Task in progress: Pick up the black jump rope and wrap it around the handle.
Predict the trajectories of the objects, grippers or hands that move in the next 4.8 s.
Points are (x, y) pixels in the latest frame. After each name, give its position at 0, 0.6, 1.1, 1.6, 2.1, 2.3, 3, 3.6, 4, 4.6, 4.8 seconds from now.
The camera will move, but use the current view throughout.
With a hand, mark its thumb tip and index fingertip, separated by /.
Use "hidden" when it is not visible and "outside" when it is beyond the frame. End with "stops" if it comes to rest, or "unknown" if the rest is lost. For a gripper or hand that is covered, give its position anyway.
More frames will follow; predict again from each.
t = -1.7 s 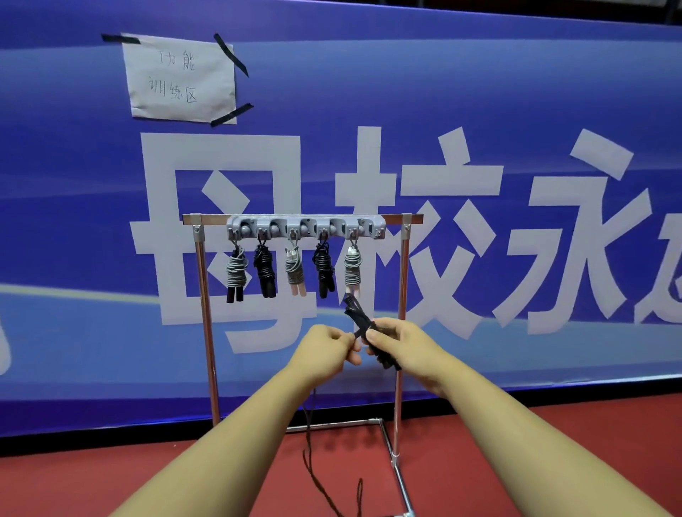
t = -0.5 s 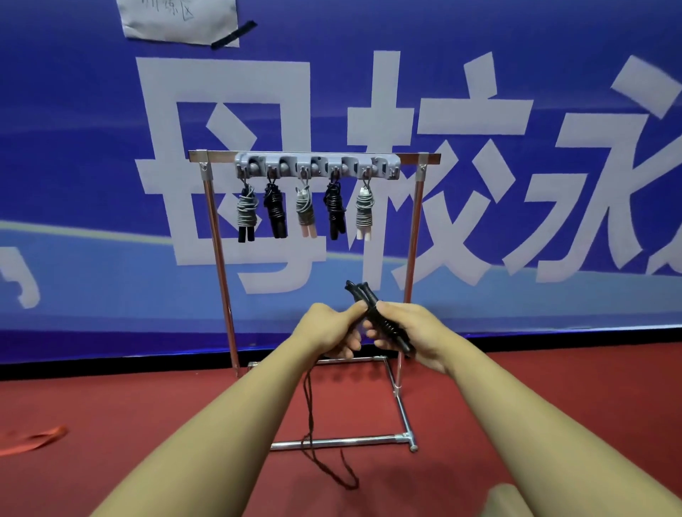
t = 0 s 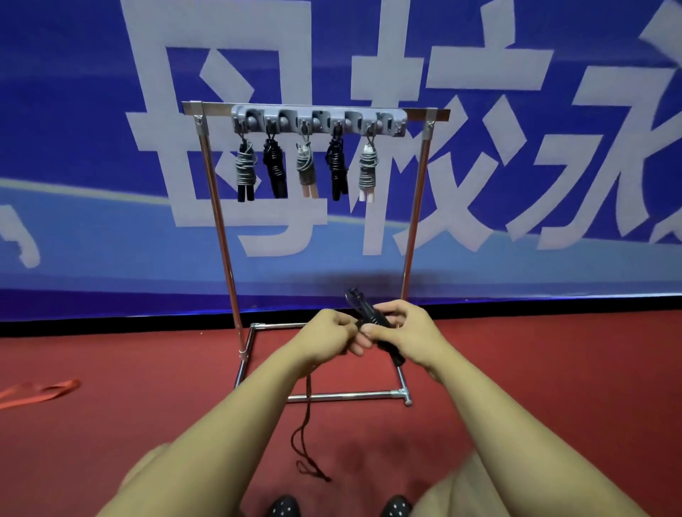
black jump rope: (375, 323) (362, 423) (375, 461) (372, 476) (378, 472) (379, 472) (371, 472) (375, 479) (371, 475) (380, 477) (380, 476)
left hand: (348, 331)/(366, 341) (348, 431)/(349, 448) (347, 465)/(357, 474) (364, 464)/(364, 493) (371, 472)/(367, 502) (369, 465)/(357, 502) (359, 458)/(364, 493) (363, 470)/(365, 497) (358, 460)/(352, 498) (369, 464)/(370, 496) (367, 471)/(370, 491)
right hand: (364, 333)/(372, 313) (359, 449)/(358, 426) (375, 447)/(361, 458) (363, 491)/(368, 465) (366, 492)/(365, 481) (364, 483)/(364, 477) (367, 483)/(365, 458) (363, 499)/(360, 476) (373, 462)/(359, 451) (360, 489)/(358, 488) (361, 489)/(356, 472)

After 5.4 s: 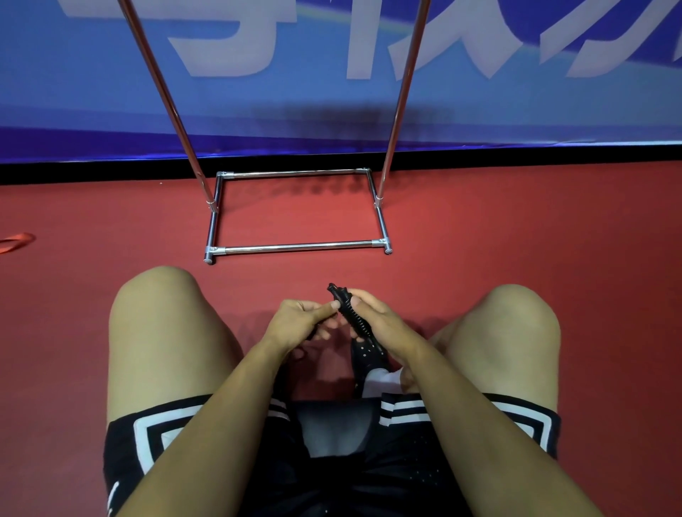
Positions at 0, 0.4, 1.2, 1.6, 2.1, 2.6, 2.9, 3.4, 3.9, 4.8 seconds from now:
black jump rope: (355, 317) (349, 311) (360, 314) (368, 302) (365, 312) (359, 316) (360, 320) (370, 308) (370, 310) (355, 312)
left hand: (338, 304)/(338, 320) (334, 318)/(339, 317) (336, 314)/(346, 310) (331, 309)/(343, 331) (338, 320)/(340, 318) (342, 314)/(343, 304) (342, 317)/(347, 306) (344, 311)/(357, 321) (342, 304)/(352, 315) (337, 299)/(340, 334)
right hand: (352, 298)/(337, 295) (346, 305)/(339, 300) (340, 321)/(351, 304) (348, 309)/(352, 300) (364, 295)/(351, 295) (341, 311)/(345, 297) (341, 312)/(343, 303) (357, 294)/(352, 287) (352, 299)/(354, 292) (342, 314)/(347, 297)

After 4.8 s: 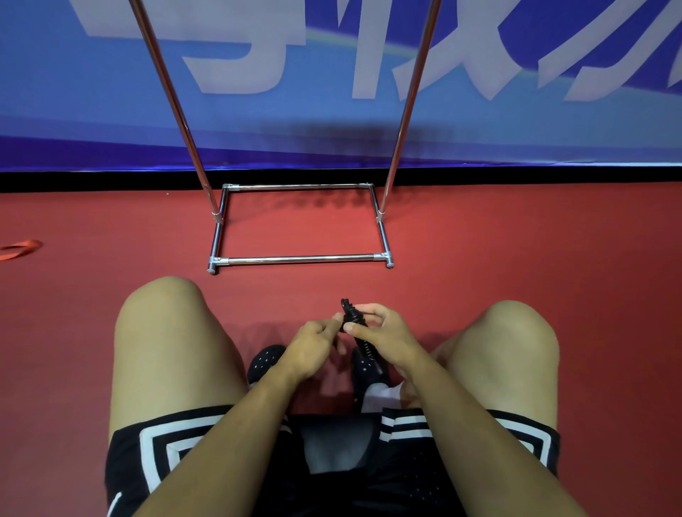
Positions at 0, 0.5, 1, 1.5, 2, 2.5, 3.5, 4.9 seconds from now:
left hand: (340, 312)/(342, 347) (351, 313)/(346, 344) (338, 301)/(346, 332) (336, 313)/(346, 341) (337, 305)/(345, 330) (340, 306)/(340, 333) (336, 314)/(335, 335) (340, 319)/(343, 329)
right hand: (344, 327)/(349, 310) (339, 336)/(344, 317) (347, 324)/(342, 326) (343, 336)/(354, 320) (360, 305)/(342, 339) (346, 321)/(345, 316) (356, 314)/(342, 309) (346, 328)/(352, 314)

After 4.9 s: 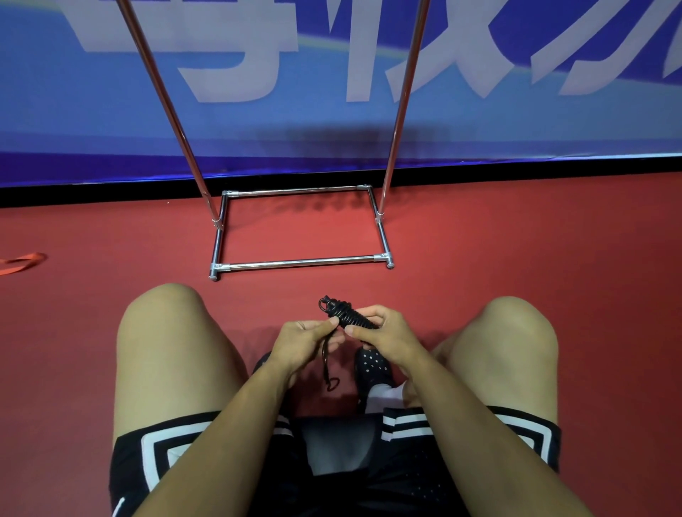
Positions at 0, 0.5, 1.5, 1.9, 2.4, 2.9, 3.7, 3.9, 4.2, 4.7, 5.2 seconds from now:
black jump rope: (351, 319) (355, 331) (345, 323) (353, 330) (350, 327) (351, 324) (343, 321) (342, 322) (354, 331) (364, 324) (363, 328)
left hand: (339, 321)/(342, 330) (345, 322)/(347, 330) (340, 311)/(338, 332) (343, 314)/(344, 333) (341, 318)/(339, 338) (340, 317)/(336, 345) (336, 310)/(330, 345) (336, 310)/(331, 348) (344, 309)/(336, 342) (327, 306)/(340, 321) (338, 310)/(351, 304)
right hand: (345, 329)/(351, 315) (353, 308)/(335, 325) (341, 327)/(347, 311) (349, 310)/(337, 325) (343, 321)/(339, 316) (339, 330)/(344, 316) (349, 319)/(341, 307) (345, 324)/(347, 305) (343, 315)/(334, 315) (355, 309)/(352, 318) (354, 307)/(347, 316)

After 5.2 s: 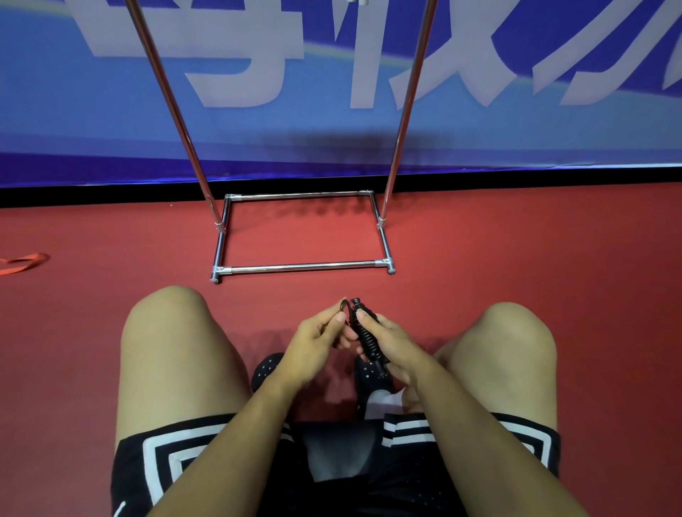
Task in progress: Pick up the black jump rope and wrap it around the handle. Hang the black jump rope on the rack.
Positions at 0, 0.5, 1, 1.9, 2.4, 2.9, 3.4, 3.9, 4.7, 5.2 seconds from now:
black jump rope: (365, 334) (359, 332) (357, 336) (360, 329) (356, 339) (358, 346) (361, 344) (357, 330) (361, 344) (353, 344)
left hand: (341, 315)/(354, 310) (337, 310)/(341, 310) (334, 312)/(338, 314) (335, 307)/(338, 309) (333, 312)/(338, 309) (335, 322)/(339, 324) (338, 321)/(344, 316) (340, 322)/(343, 319) (342, 321)/(347, 313) (342, 319)/(340, 318)
right hand: (356, 312)/(349, 321) (359, 307)/(344, 317) (352, 312)/(340, 315) (362, 305)/(347, 309) (352, 313)/(339, 317) (351, 323)/(336, 322) (356, 321)/(341, 325) (334, 338)/(339, 306) (350, 314)/(350, 305) (350, 312)/(331, 313)

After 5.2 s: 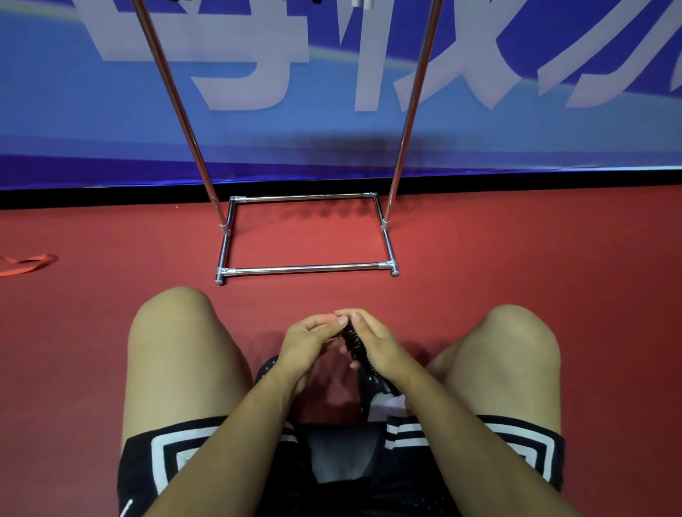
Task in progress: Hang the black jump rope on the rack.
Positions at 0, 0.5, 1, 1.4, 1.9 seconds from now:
black jump rope: (357, 346) (361, 357) (383, 230) (416, 1) outside
left hand: (345, 321)/(343, 320) (337, 310)/(328, 302) (372, 172)/(362, 163) outside outside
right hand: (353, 315)/(335, 315) (351, 313)/(352, 319) (385, 197)/(382, 199) outside outside

